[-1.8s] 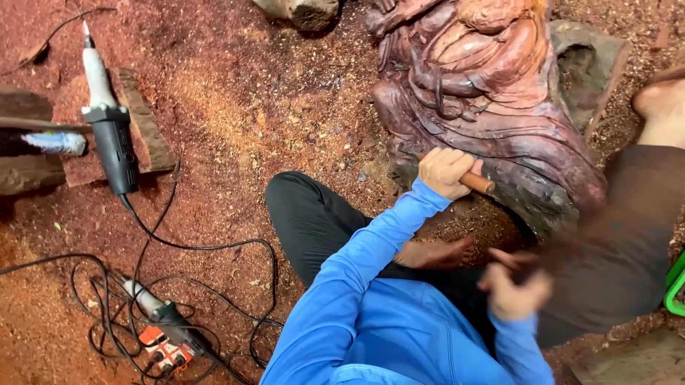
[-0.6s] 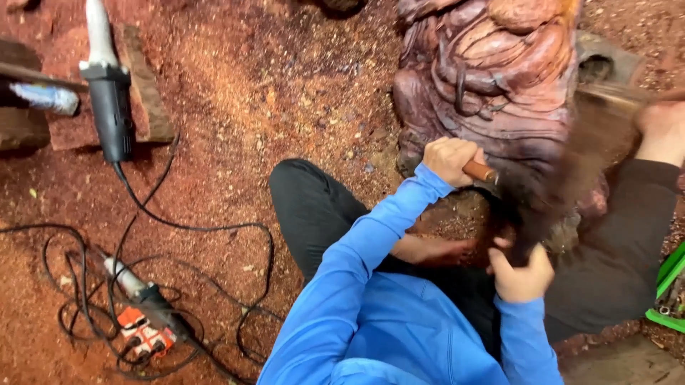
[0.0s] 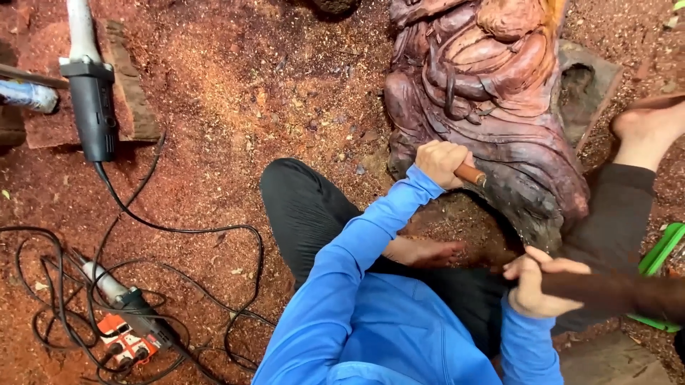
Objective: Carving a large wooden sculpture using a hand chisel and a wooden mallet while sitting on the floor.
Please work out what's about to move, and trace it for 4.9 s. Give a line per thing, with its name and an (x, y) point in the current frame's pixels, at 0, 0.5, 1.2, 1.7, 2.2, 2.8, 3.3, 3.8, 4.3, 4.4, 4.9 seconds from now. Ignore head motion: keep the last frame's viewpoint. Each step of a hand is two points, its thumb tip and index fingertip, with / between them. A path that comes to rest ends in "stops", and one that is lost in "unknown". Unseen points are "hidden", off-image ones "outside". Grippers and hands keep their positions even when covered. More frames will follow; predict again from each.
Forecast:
wooden-handled chisel: (452, 167) (455, 199) (440, 187) (433, 186) (407, 171) (431, 184) (415, 171) (406, 181) (405, 184) (405, 188) (401, 191)
long wooden mallet: (610, 292) (604, 212) (491, 189) (553, 276) (453, 173) (621, 273) (478, 197) (413, 235) (376, 246) (363, 317) (383, 228)
left hand: (474, 162)/(462, 161) (477, 193)/(470, 197) (455, 170)/(446, 187) (454, 169)/(439, 180) (428, 161)/(432, 154) (448, 171)/(438, 180) (443, 166)/(434, 170) (422, 176)/(417, 180) (420, 182)/(414, 188) (419, 182)/(414, 190) (417, 183)/(416, 185)
right hand: (523, 263)/(544, 261) (509, 256)/(518, 254) (466, 251)/(480, 248) (475, 235)/(483, 239) (475, 233)/(485, 229) (511, 253)/(524, 254) (494, 243)/(501, 227) (468, 266)/(470, 247) (446, 283)/(450, 267) (440, 287)/(446, 272) (440, 268)/(452, 252)

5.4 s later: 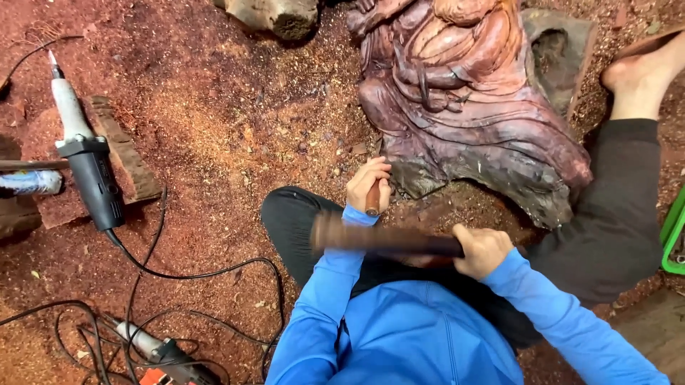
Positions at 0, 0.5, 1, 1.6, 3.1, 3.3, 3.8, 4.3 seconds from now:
wooden-handled chisel: (375, 184) (355, 185) (357, 174) (369, 178) (370, 184) (367, 188) (362, 189) (339, 186)
long wooden mallet: (391, 241) (403, 259) (378, 223) (379, 280) (386, 240) (403, 262) (408, 279) (405, 242)
left hand: (384, 173)/(389, 176) (362, 179)/(366, 174) (364, 176)/(369, 172) (375, 178)/(377, 172) (380, 182)/(382, 177) (380, 185)/(380, 178) (367, 186)/(373, 180) (346, 169)/(352, 165)
right hand: (454, 252)/(458, 237) (450, 292)/(451, 275) (445, 260)/(435, 237) (445, 255)/(437, 237) (443, 261)/(447, 249) (454, 258)/(455, 246) (467, 265)/(459, 251) (468, 272)/(459, 243)

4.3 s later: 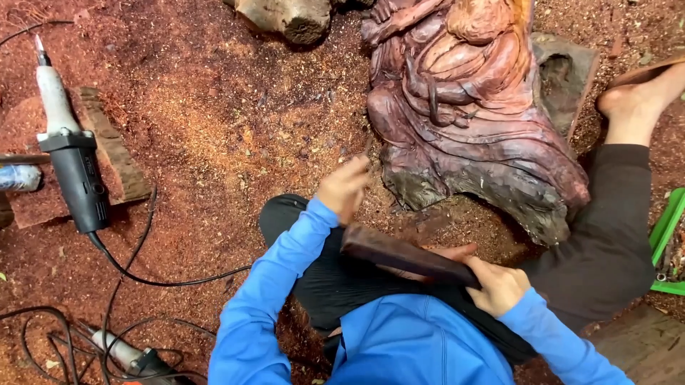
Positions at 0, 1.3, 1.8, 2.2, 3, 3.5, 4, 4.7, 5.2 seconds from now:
wooden-handled chisel: (349, 198) hidden (346, 163) (329, 221) (290, 200) (292, 199) (293, 202) (287, 196) (284, 201)
long wooden mallet: (412, 258) (414, 143) (397, 131) (460, 250) (432, 246) (432, 234) (433, 234) (430, 239) (434, 245)
left hand: (356, 181)/(364, 178) (365, 154)/(355, 152) (363, 166)/(353, 159) (345, 199)/(343, 193) (305, 195)/(294, 198) (302, 192)/(295, 191) (299, 186)/(294, 200) (295, 190)/(289, 193) (293, 189)/(287, 198)
right hand: (475, 291)/(468, 262) (445, 141)/(444, 126) (483, 154)/(480, 126) (463, 295)/(460, 282) (437, 280)/(428, 273) (435, 259)/(438, 230) (433, 256)/(430, 230) (427, 253)/(426, 227) (445, 231)/(442, 226)

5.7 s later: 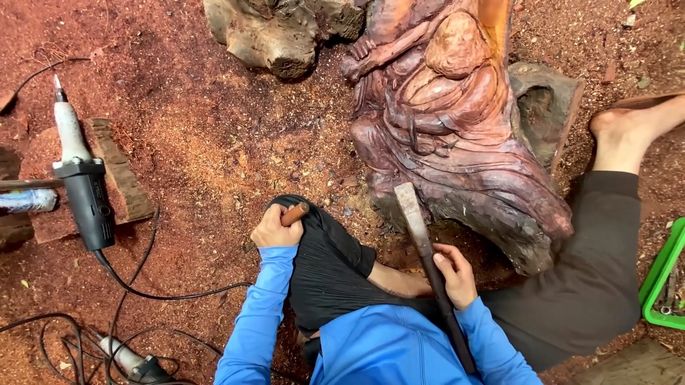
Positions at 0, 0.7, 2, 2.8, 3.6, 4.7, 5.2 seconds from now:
wooden-handled chisel: (285, 222) (284, 220) (459, 199) (455, 199) (448, 197) (441, 198) (418, 204)
long wooden mallet: (431, 269) (430, 271) (635, 270) (533, 218) (527, 228) (522, 224) (542, 222)
left hand: (293, 207)/(288, 217) (293, 207)/(287, 216) (497, 219)/(503, 211) (489, 209)/(490, 204) (474, 214)/(479, 209) (482, 218)/(474, 215) (456, 225)/(448, 224)
right hand: (436, 255)/(433, 247) (425, 259)/(424, 251) (529, 327)/(536, 312) (464, 274)/(471, 280) (449, 274)/(455, 281) (443, 265)/(448, 277) (452, 270)/(459, 288)

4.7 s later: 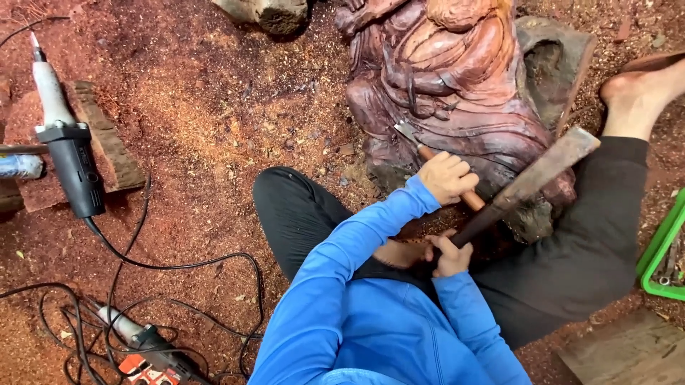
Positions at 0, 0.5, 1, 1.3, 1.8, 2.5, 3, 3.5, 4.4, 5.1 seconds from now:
wooden-handled chisel: (437, 164) (414, 168) (412, 179) (412, 186) (411, 195) (424, 198) (372, 164) (254, 144) (294, 132) (291, 130)
long wooden mallet: (519, 189) (540, 186) (509, 212) (486, 231) (492, 274) (458, 257) (446, 242) (646, 278) (519, 354) hidden
left hand: (479, 183)/(471, 180) (452, 189)/(444, 189) (318, 332)/(373, 344) (342, 325)/(373, 335) (436, 225)/(438, 214) (447, 230)/(453, 216) (418, 172)/(434, 165) (284, 132)/(283, 120) (336, 134)/(328, 128) (433, 154)/(431, 136)
right hand: (437, 233)/(442, 245) (446, 237)/(452, 255) (511, 288)/(522, 281) (507, 299)/(525, 285) (493, 304)/(516, 288) (487, 262)/(496, 250) (458, 270)/(469, 247) (597, 307)/(623, 294) (502, 367)/(515, 376) outside

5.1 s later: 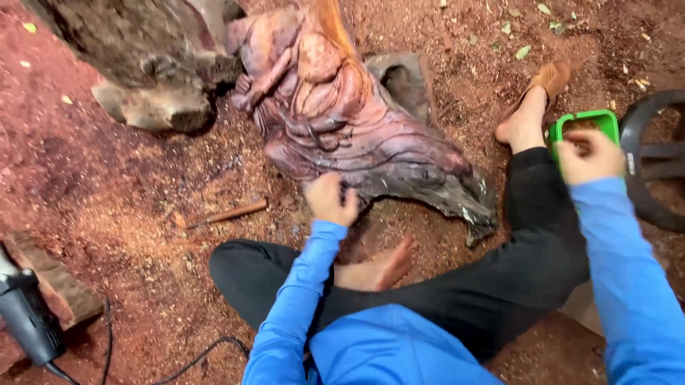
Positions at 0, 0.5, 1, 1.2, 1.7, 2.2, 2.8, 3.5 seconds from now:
carved reddish wooden sculpture: (342, 123) (357, 124) (380, 111) (372, 114) (358, 119) (359, 138) (359, 134) (301, 170)
grey hollowed wood block: (405, 86) (422, 74) (461, 56) (479, 42) (472, 52) stops
left hand: (353, 191)/(344, 178) (474, 155)/(456, 123) (477, 165)/(465, 135) (386, 189)/(369, 171) (301, 174)/(305, 175) (308, 168)/(297, 177) (326, 179)/(303, 177) (304, 230)/(277, 235)
right hand: (562, 151)/(568, 142) (427, 98)/(442, 93) (474, 68)/(495, 48) (493, 47)/(507, 37) (483, 96)/(489, 88) (404, 100)/(413, 99) (394, 91)/(405, 99) (301, 112)/(322, 119)

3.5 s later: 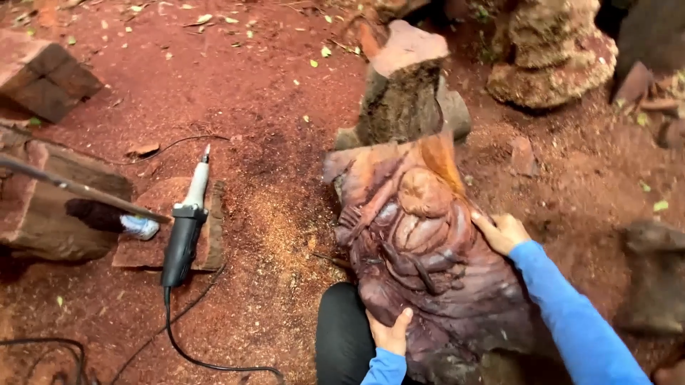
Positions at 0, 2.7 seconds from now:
carved reddish wooden sculpture: (433, 262) (464, 255)
grey hollowed wood block: (653, 276) outside
left hand: (404, 315)/(375, 299) (439, 303)/(420, 296)
right hand: (474, 220)/(484, 235) outside

